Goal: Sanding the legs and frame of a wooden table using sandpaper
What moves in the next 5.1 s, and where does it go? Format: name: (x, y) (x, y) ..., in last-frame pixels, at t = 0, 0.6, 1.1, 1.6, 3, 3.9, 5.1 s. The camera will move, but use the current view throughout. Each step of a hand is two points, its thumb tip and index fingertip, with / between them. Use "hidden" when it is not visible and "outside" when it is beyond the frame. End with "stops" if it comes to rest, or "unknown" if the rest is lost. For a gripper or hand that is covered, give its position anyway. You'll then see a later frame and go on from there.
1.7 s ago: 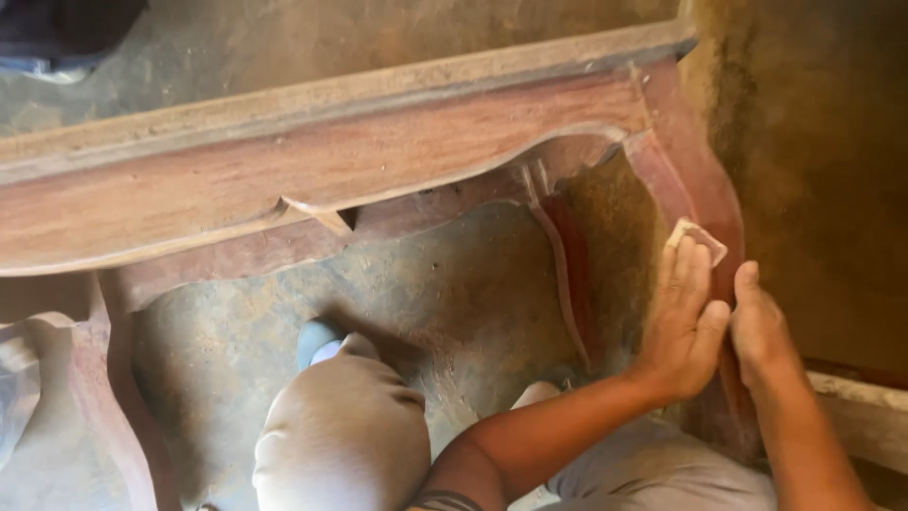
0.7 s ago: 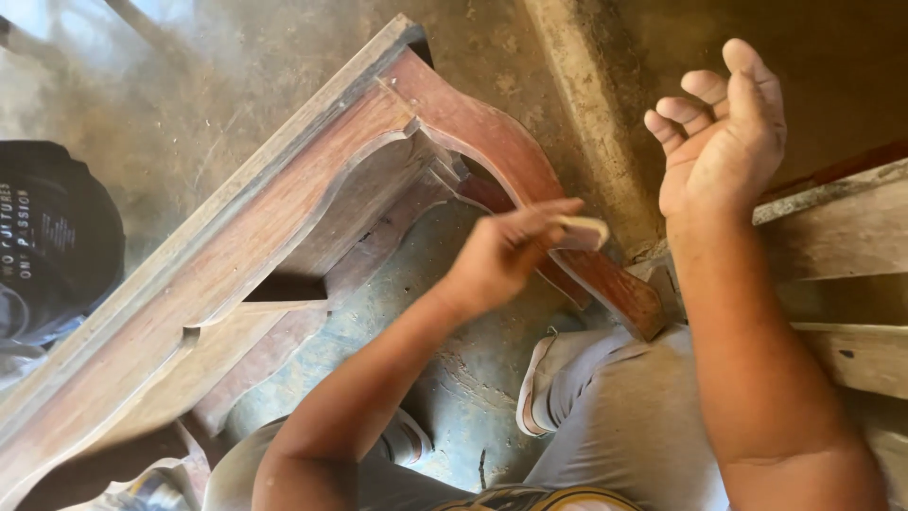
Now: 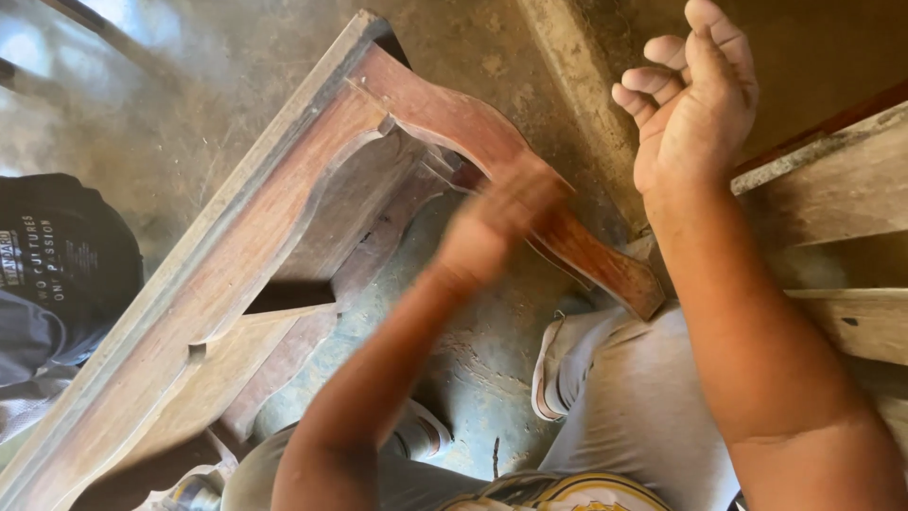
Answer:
folded piece of sandpaper: (536, 190) (633, 298) (552, 210) (494, 137) (387, 60) (455, 109) (419, 93)
left hand: (535, 220)/(556, 189) (621, 311)/(645, 277) (535, 244)/(560, 205) (496, 170)/(519, 130) (389, 90)/(408, 42) (439, 126)/(457, 79) (416, 124)/(445, 84)
right hand: (704, 38)/(701, 12) (703, 33)/(701, 21) (686, 41)/(687, 14) (696, 34)/(698, 9) (678, 34)/(676, 9) (662, 46)/(659, 21) (657, 63)/(655, 43)

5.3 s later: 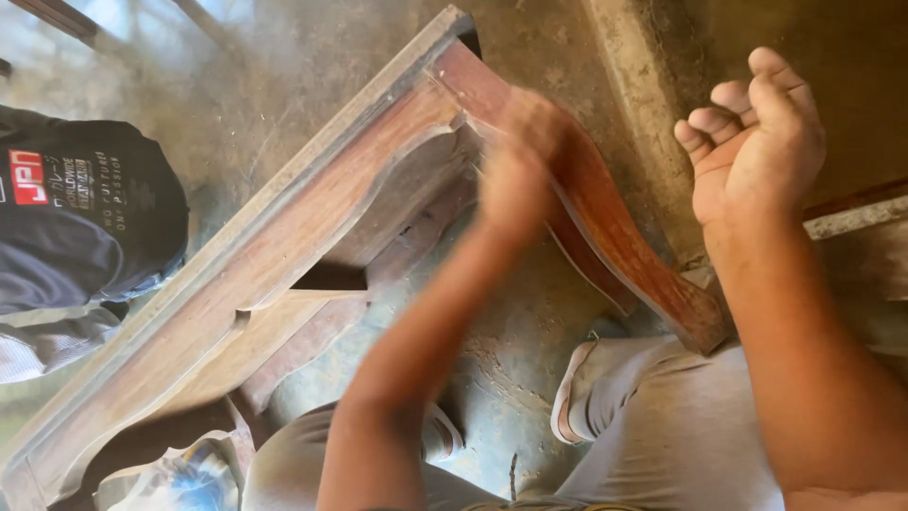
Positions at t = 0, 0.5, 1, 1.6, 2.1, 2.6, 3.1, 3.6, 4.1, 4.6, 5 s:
folded piece of sandpaper: (536, 125) (639, 218) (676, 273) (719, 366) (671, 267) (652, 293) (536, 184) (561, 170) (509, 126) (502, 140) (550, 142)
left hand: (537, 162)/(556, 121) (631, 243)/(654, 207) (669, 322)/(708, 287) (669, 335)/(729, 325) (654, 298)/(709, 276) (615, 298)/(668, 271) (554, 215)/(533, 164) (583, 198)/(548, 160) (520, 141)/(507, 119) (527, 153)/(511, 129) (561, 166)/(547, 134)
right hand: (763, 85)/(764, 62) (795, 86)/(795, 60) (801, 91)/(801, 70) (807, 86)/(801, 68) (806, 88)/(798, 78) (797, 90)/(790, 73) (671, 127)/(668, 115) (629, 159)/(633, 147) (621, 160)/(630, 146) (623, 159)/(639, 144) (627, 152)/(637, 141)

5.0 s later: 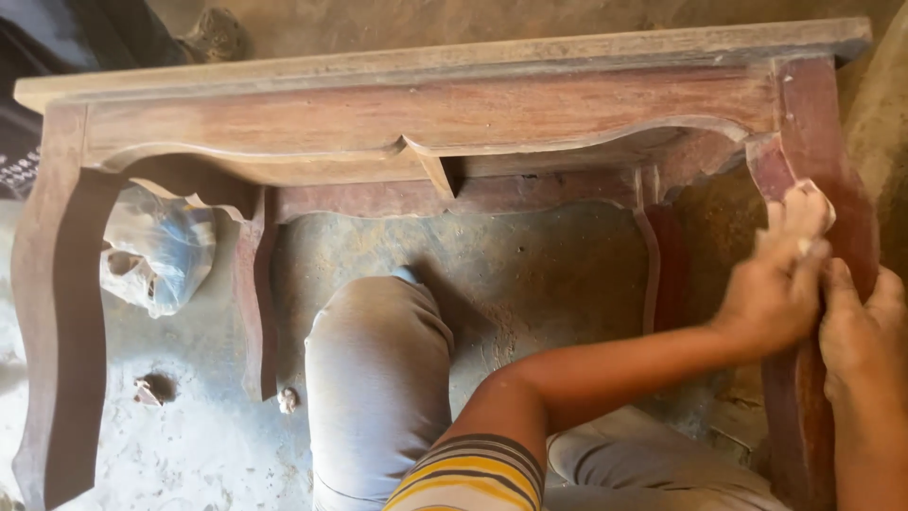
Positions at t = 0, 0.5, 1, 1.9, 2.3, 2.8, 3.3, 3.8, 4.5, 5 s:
folded piece of sandpaper: (810, 207) (788, 181) (778, 227) (766, 169) (750, 160) (782, 189) (822, 220) (788, 189) (783, 198) (779, 183)
left hand: (806, 237)/(804, 198) (810, 227)/(796, 169) (781, 254)/(778, 210) (782, 213)/(770, 172) (752, 165)/(744, 137) (796, 242)/(792, 197) (820, 266)/(818, 204) (803, 221)/(791, 171) (791, 235)/(779, 190) (795, 229)/(782, 179)

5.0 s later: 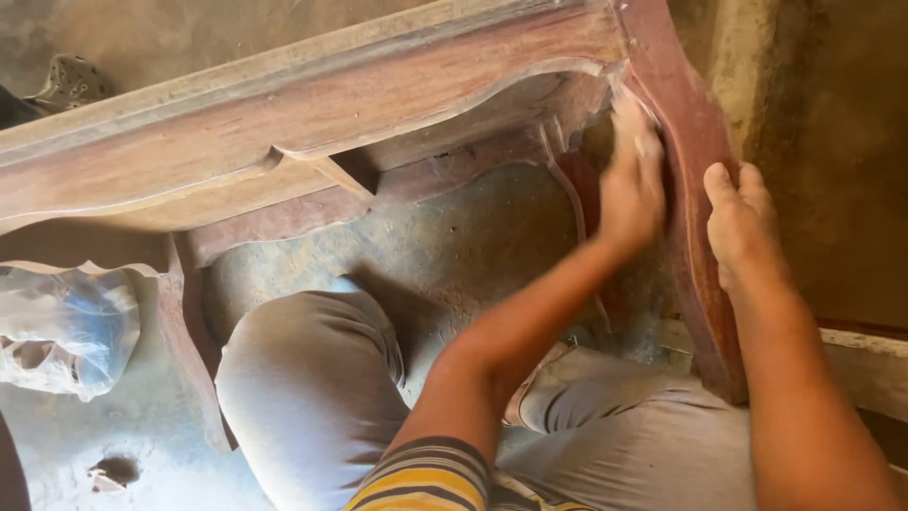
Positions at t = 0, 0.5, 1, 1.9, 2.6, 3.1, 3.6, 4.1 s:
folded piece of sandpaper: (637, 116) (671, 236) (668, 193) (677, 184) (687, 188) (649, 145) (653, 158) (677, 294)
left hand: (659, 157)/(640, 111) (672, 257)/(670, 206) (670, 222)/(667, 173) (680, 222)/(677, 170) (689, 218)/(689, 166) (656, 176)/(646, 144) (663, 196)/(648, 154) (683, 324)/(680, 266)

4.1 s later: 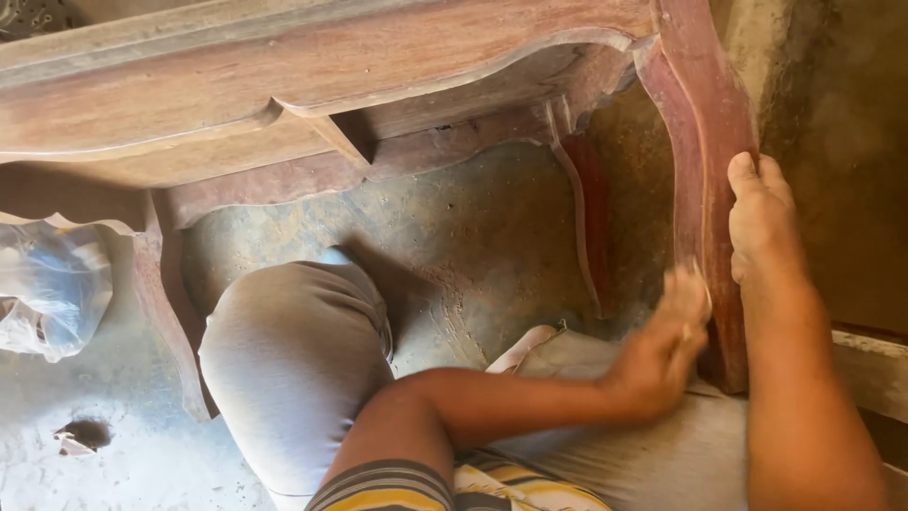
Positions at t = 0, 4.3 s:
wooden table with curved legs: (329, 124) (191, 75)
left hand: (698, 321)/(698, 262) outside

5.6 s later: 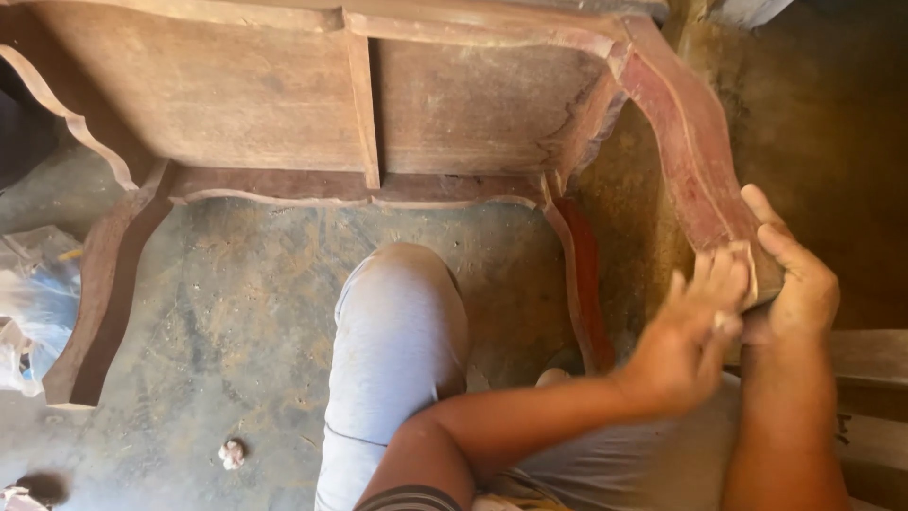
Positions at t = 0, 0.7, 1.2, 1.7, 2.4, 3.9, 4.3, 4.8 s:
folded piece of sandpaper: (735, 270) (729, 289) (720, 294) (729, 294) (678, 217) (744, 285) (725, 226) (770, 275)
wooden table with curved legs: (365, 114) (360, 118) (355, 127) (360, 135) (355, 145) (379, 115) (376, 116) (384, 116)
left hand: (722, 316)/(726, 277) (728, 329)/(736, 281) (725, 342)/(728, 280) (727, 331)/(736, 280) (696, 280)/(697, 249) (704, 290)/(714, 292) (718, 282)/(733, 280) (771, 310)/(756, 293)
right hand: (766, 239)/(744, 198) (770, 240)/(749, 197) (774, 247)/(754, 204) (779, 251)/(759, 208) (774, 256)/(751, 210) (741, 253)/(697, 230) stops

